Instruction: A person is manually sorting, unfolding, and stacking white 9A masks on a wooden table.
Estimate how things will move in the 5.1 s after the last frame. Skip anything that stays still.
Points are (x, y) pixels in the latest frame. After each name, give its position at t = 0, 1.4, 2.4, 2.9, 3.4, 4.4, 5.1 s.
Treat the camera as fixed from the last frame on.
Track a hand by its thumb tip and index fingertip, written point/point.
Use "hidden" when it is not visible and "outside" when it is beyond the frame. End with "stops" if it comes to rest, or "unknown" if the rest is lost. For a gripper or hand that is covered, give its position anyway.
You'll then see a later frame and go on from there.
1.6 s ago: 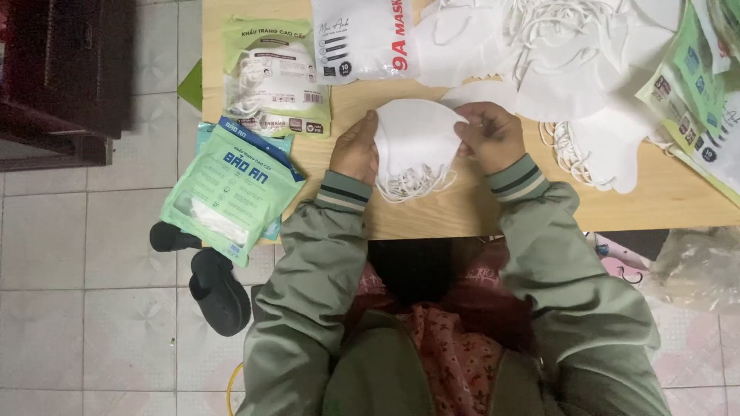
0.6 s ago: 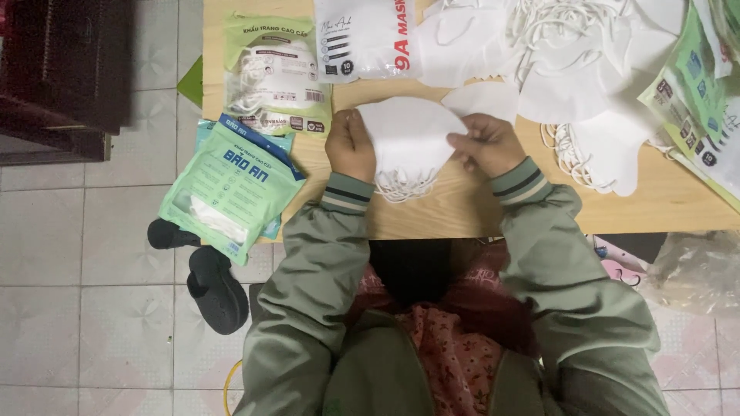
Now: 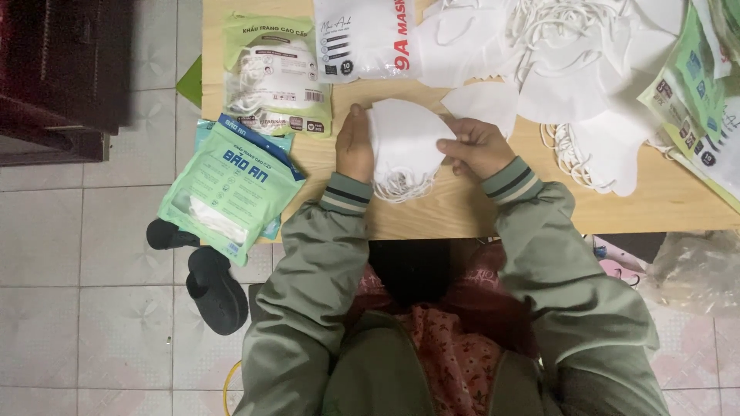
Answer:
stack of white masks: (407, 144) (410, 149) (400, 143) (352, 105) (392, 129) (409, 136) (416, 157)
stack of white masks: hidden hidden hidden (397, 160) (459, 138) hidden (475, 110)
white mask: (482, 103) (478, 109) (399, 133) hidden hidden hidden hidden
white mask: hidden hidden hidden hidden hidden (467, 139) (443, 142)
left hand: (355, 105)/(354, 105) (375, 128)/(391, 117) (352, 105)/(352, 98) (319, 97)/(315, 94) (346, 107)/(351, 106) (398, 109)/(400, 108) (411, 125)/(419, 128)
right hand: (431, 141)/(435, 128) (486, 124)/(492, 116) (456, 125)/(455, 111) (371, 187)/(370, 151) (453, 147)/(454, 116) (498, 111)/(499, 100) (462, 119)/(462, 103)

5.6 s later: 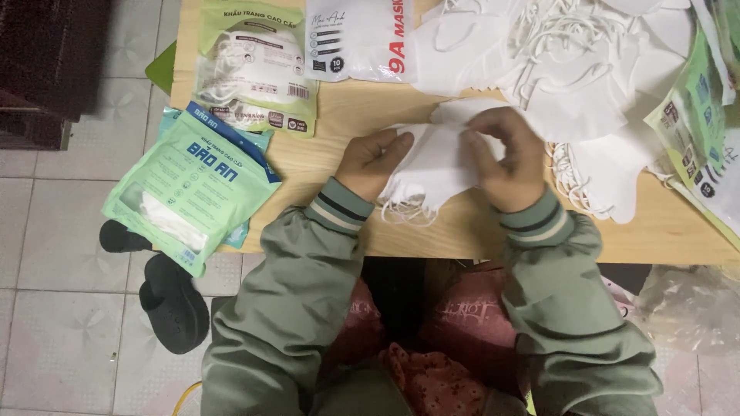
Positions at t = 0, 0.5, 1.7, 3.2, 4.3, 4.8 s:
stack of white masks: (407, 176) (420, 190) (434, 186) (404, 154) (417, 158) (415, 164)
white mask: (437, 164) (440, 185) (438, 182) hidden hidden hidden
white mask: hidden hidden hidden (475, 129) (417, 155) (416, 161)
left hand: (399, 139)/(407, 146) (419, 153)/(423, 153) (436, 158)/(448, 137) (381, 126)/(390, 108) (393, 133)/(387, 91) (389, 135)/(408, 125)
right hand: (469, 130)/(470, 123) (454, 155)/(452, 150) (440, 142)/(442, 133) (509, 111)/(510, 103) (471, 115)/(493, 94) (466, 134)/(500, 103)

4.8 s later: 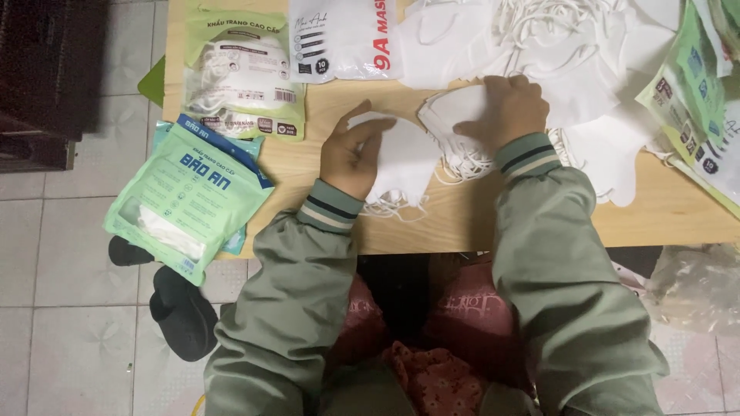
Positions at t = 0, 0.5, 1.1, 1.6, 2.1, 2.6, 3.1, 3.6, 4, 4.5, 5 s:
stack of white masks: (401, 162) (390, 156) (398, 170) (402, 160) (398, 158) (383, 157) (390, 168) (390, 149) stops
white mask: (460, 116) (460, 122) (406, 161) (403, 157) hidden hidden hidden hidden hidden hidden hidden
white mask: hidden hidden hidden hidden (460, 120) (436, 136) (409, 146) (393, 137) hidden hidden hidden
left hand: (373, 134)/(390, 123) (362, 130)/(373, 114) (387, 128)/(386, 112) (376, 124)/(384, 113) (370, 122)/(377, 112) (365, 121)/(368, 112) (386, 121)/(390, 113) (369, 117)/(376, 104) (359, 124)/(358, 98) (357, 124)/(357, 100) (359, 123)/(365, 103)
right hand: (453, 127)/(486, 94) (491, 94)/(495, 95) (426, 128)/(422, 124) (449, 127)/(474, 77) (468, 122)/(487, 91) (431, 137)/(446, 117) (404, 142)/(418, 127) (457, 113)/(475, 87) (450, 129)/(479, 84) (456, 129)/(476, 99) (456, 134)/(459, 105)

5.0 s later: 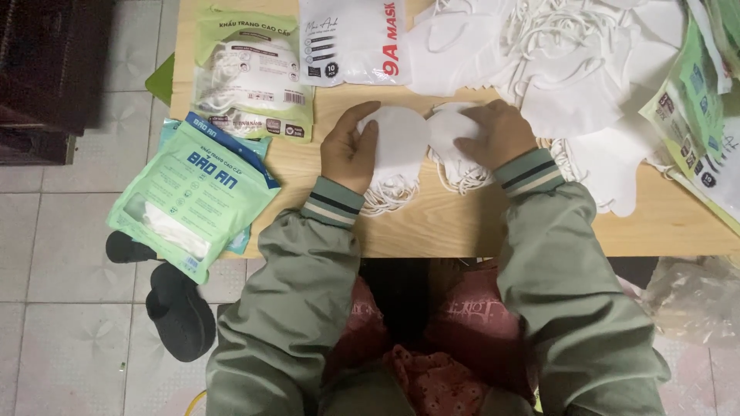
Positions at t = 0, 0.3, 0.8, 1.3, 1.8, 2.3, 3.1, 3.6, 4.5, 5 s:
stack of white masks: (397, 151) (397, 152) (397, 151) (393, 160) (402, 162) (405, 154) (398, 155) (402, 171) (397, 161) (394, 161)
white mask: (458, 131) (458, 131) (466, 127) (421, 141) (406, 153) hidden hidden hidden hidden hidden
white mask: hidden hidden hidden hidden hidden (461, 134) (467, 135) (415, 162) (397, 157) hidden
left hand: (367, 126)/(374, 107) (368, 127)/(373, 108) (369, 124)/(375, 107) (371, 123)/(379, 106) (381, 125)/(382, 105) (373, 126)/(388, 111) (369, 129)/(382, 115) (393, 127)/(393, 119) (372, 127)/(377, 116) (367, 130)/(374, 119)
right hand: (460, 139)/(464, 111) (465, 139)/(471, 105) (475, 119)/(488, 92) (432, 151)/(439, 125) (406, 161)/(416, 141) (461, 142)/(480, 110) (479, 125)/(495, 104) (421, 151)/(426, 124) (461, 137)/(492, 93) (465, 137)/(491, 98)

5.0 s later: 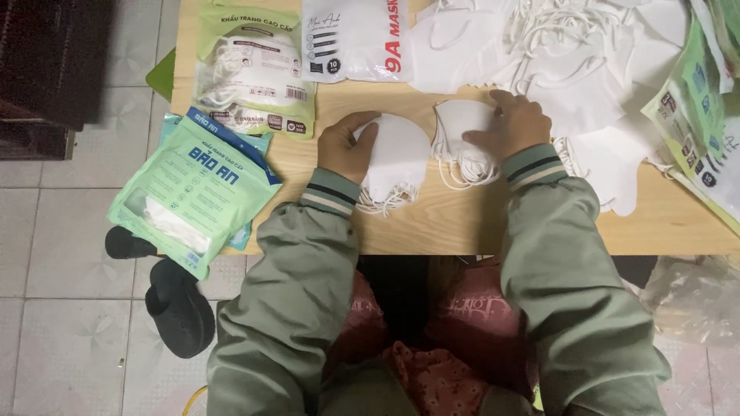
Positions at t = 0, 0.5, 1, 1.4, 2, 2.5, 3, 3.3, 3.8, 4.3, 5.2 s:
stack of white masks: (395, 158) (395, 158) (394, 157) (397, 166) (403, 161) (406, 162) (408, 162) (408, 162) (410, 167) (413, 158) (411, 157)
white mask: hidden (464, 127) (431, 134) (404, 151) (409, 154) (409, 156) (409, 159) (409, 160) (411, 165) hidden hidden
left hand: (368, 127)/(376, 116) (371, 127)/(379, 119) (383, 119)/(387, 108) (388, 115)/(392, 108) (398, 126)/(403, 121) (398, 126)/(405, 117) (400, 127)/(411, 120) (395, 133)/(408, 128) (401, 129)/(405, 120) (390, 123)/(396, 114) (386, 124)/(391, 118)
right hand: (467, 135)/(493, 96) (475, 136)/(484, 115) (437, 135)/(443, 115) (412, 154)/(419, 127) (406, 159)/(414, 129) (414, 139)/(418, 113) (425, 130)/(411, 105) (428, 132)/(408, 107) (423, 136)/(403, 110) (449, 110)/(444, 92) (457, 137)/(483, 105)

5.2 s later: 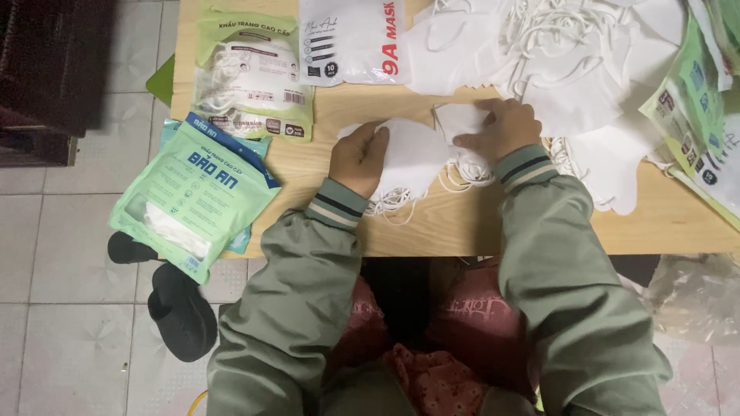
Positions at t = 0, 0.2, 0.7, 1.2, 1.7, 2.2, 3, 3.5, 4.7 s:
white mask: hidden (464, 124) (471, 127) (448, 149) (420, 159) (422, 166) (407, 156) hidden hidden
left hand: (383, 128)/(389, 122) (382, 127)/(389, 122) (378, 127)/(387, 121) (386, 122)/(391, 122) (394, 128)/(399, 131) (400, 130)/(408, 134) (379, 128)/(387, 127) stops
right hand: (456, 139)/(482, 107) (457, 138)/(483, 100) (486, 114)/(488, 111) (450, 137)/(461, 130) (434, 130)/(437, 111) (430, 134)/(430, 128) (465, 135)/(489, 99) (473, 130)/(475, 122) (498, 88)/(503, 88)

